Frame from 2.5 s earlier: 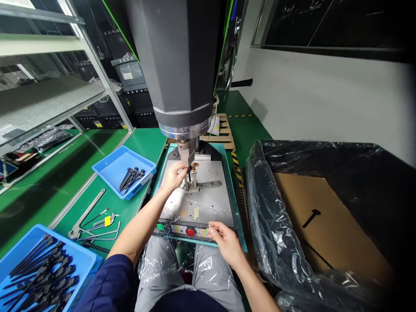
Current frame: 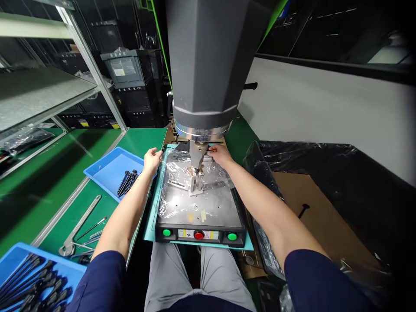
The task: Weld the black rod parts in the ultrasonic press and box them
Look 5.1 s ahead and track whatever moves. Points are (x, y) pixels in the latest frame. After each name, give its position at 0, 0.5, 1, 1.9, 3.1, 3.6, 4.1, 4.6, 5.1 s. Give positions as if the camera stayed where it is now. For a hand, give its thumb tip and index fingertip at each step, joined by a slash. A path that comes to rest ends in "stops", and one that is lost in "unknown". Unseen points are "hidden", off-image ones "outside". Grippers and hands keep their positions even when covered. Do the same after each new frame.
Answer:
clear plastic film sheet: (187, 180) (188, 181) (191, 182) (192, 185) (192, 185) (192, 185) (194, 193) (195, 237) (191, 250)
left hand: (162, 151)/(158, 148) (170, 167)/(166, 170) (157, 166)/(153, 166) (166, 231)/(157, 217) (158, 230)/(150, 218) (170, 197)/(161, 190) (159, 198)/(157, 201) (148, 250)/(145, 253) (152, 268)/(150, 271)
right hand: (207, 153)/(207, 151) (204, 149)/(202, 149) (227, 145)/(224, 144) (233, 234)/(240, 221) (243, 234)/(246, 226) (222, 208)/(221, 212) (235, 211)/(242, 203) (251, 266)/(253, 253) (244, 268)/(249, 258)

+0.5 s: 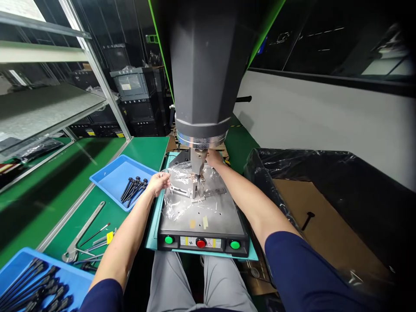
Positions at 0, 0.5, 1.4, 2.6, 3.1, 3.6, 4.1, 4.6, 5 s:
clear plastic film sheet: (190, 187) (193, 188) (194, 192) (194, 192) (194, 192) (195, 199) (197, 244) (193, 259) (181, 260)
left hand: (173, 173)/(169, 176) (161, 172)/(156, 172) (168, 238)/(159, 223) (160, 236)/(152, 225) (173, 203)/(163, 196) (161, 203)/(160, 206) (150, 256)/(147, 260) (153, 276)/(151, 280) (147, 266)/(143, 260)
right hand: (205, 156)/(204, 157) (226, 152)/(224, 151) (236, 242)/(243, 229) (245, 242)/(249, 234) (224, 214)/(223, 218) (236, 217)/(243, 209) (254, 274)/(257, 263) (248, 279)/(253, 269) (210, 193)/(208, 186)

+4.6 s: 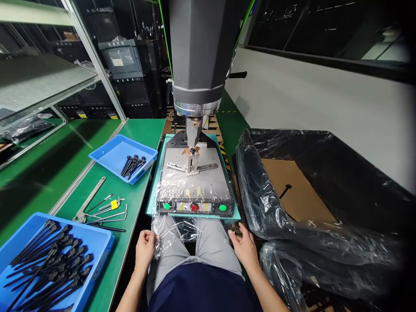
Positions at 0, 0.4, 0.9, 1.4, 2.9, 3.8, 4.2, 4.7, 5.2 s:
black plastic rod with round head: (192, 158) (192, 158) (194, 157) (180, 204) (172, 199) (178, 197) (181, 198) stops
clear plastic film sheet: (188, 217) (178, 214) stops
left hand: (155, 231)/(153, 235) (149, 225)/(146, 222) (149, 226)/(146, 223) (173, 196)/(172, 189) (173, 194)/(176, 200) (180, 194)/(181, 199) (181, 196)/(182, 202) (185, 196)/(181, 200) (186, 197)/(179, 198)
right hand: (232, 230)/(237, 223) (204, 163)/(203, 158) (194, 153)/(194, 150) (182, 190)/(181, 186) (171, 204)/(172, 204) (178, 202)/(179, 205) (181, 203)/(181, 204) stops

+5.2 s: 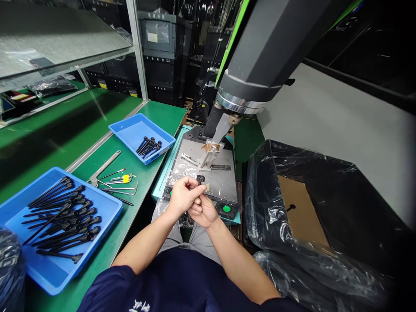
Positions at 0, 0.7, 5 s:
left hand: (206, 187)/(196, 187) (204, 186)/(196, 184) outside

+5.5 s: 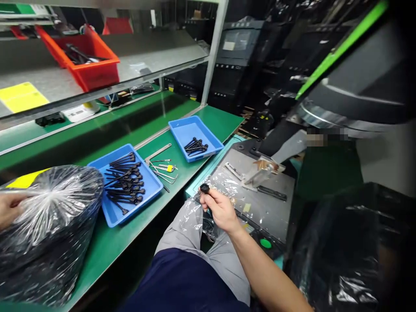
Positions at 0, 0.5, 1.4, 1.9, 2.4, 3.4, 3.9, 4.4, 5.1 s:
black plastic rod with round head: (205, 194) (213, 200) (224, 208) (228, 206) (227, 205) (229, 208) (218, 201) (208, 196) (238, 203)
right hand: (204, 194)/(200, 199) (214, 203)/(208, 205) (225, 212)/(219, 215) (232, 211)/(222, 204) (232, 212)/(225, 199) (214, 204)/(208, 199) unknown

